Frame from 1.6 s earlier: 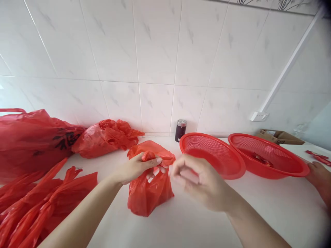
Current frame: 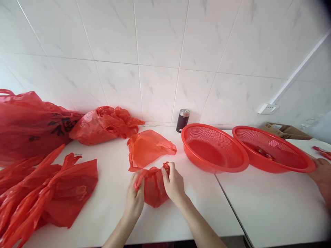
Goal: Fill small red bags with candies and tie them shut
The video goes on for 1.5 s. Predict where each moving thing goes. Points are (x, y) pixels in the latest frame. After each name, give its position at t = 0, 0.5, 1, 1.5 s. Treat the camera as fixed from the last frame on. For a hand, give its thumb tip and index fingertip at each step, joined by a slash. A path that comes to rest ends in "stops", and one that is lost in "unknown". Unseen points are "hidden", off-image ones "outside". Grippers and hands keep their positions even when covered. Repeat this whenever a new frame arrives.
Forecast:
small red plastic bag: (155, 186) (162, 179) (161, 187) (139, 196)
left hand: (142, 177)/(147, 175) (142, 177)/(146, 170) (139, 182)/(142, 184) (108, 203)/(104, 188)
right hand: (165, 169)/(165, 168) (174, 164)/(177, 165) (173, 163)/(180, 171) (161, 162)/(167, 172)

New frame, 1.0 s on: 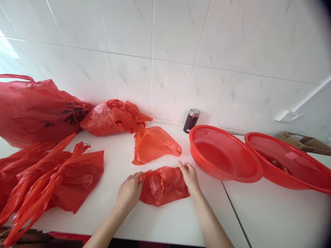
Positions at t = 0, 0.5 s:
small red plastic bag: (164, 185) (143, 193)
left hand: (143, 177)/(146, 180) (113, 195)/(110, 180)
right hand: (179, 163)/(185, 172) (168, 162)/(173, 172)

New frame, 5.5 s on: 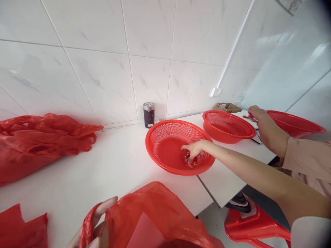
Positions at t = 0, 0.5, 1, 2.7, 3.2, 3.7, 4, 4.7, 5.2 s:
small red plastic bag: hidden hidden (188, 216) hidden hidden (145, 206) (131, 199) (126, 201) (134, 188)
handful of wrapped candies: (190, 158) (195, 159) (172, 178) hidden hidden hidden hidden hidden hidden
red plastic basket: (179, 147) (179, 147) (179, 147) (182, 146) (180, 128) stops
right hand: (192, 166)/(184, 154) (193, 161)/(189, 153) (172, 196)/(168, 178) (180, 171)/(174, 166) (188, 193)/(179, 167) (184, 136)/(180, 126) (169, 133)/(162, 121) (134, 158)/(132, 155) (136, 155)/(128, 154)

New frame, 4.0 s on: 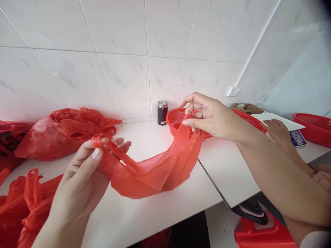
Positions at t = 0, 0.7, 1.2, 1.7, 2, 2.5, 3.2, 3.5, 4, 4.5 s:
small red plastic bag: (153, 172) (145, 176) (151, 170) (151, 183) (150, 178) (149, 180) (153, 171) (153, 172) (152, 171) (157, 175)
left hand: (101, 147)/(106, 139) (148, 140)/(144, 156) (146, 161)/(149, 164) (144, 157)/(149, 151) (126, 178)/(131, 178) (133, 165)/(138, 169) (131, 170)/(136, 168) (129, 172)/(134, 169) (126, 164)/(127, 167) (151, 164)/(153, 163)
right hand: (184, 125)/(178, 114) (153, 145)/(151, 142) (154, 143)/(147, 142) (156, 145)/(154, 151) (173, 143)/(174, 149) (159, 156)/(157, 159) (163, 153)/(163, 156) (166, 151)/(165, 153) (174, 145)/(172, 148) (179, 143)/(177, 143)

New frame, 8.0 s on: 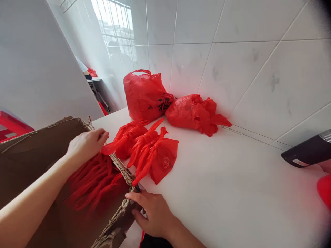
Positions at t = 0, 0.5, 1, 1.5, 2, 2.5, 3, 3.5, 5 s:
small red plastic bag: (161, 157) (165, 162) (134, 186) (98, 214) (114, 199) (112, 199) (111, 196) (109, 192) hidden
tied red candy bag: (140, 143) (140, 143) (140, 143) (140, 143) (140, 143) (140, 143) (140, 143) (140, 143) (115, 202)
left hand: (112, 137)/(109, 142) (157, 155)/(153, 153) unknown
right hand: (134, 215)/(126, 196) (134, 215)/(127, 194) (136, 213)/(127, 195) (137, 211)/(127, 195) (137, 208)/(127, 195) stops

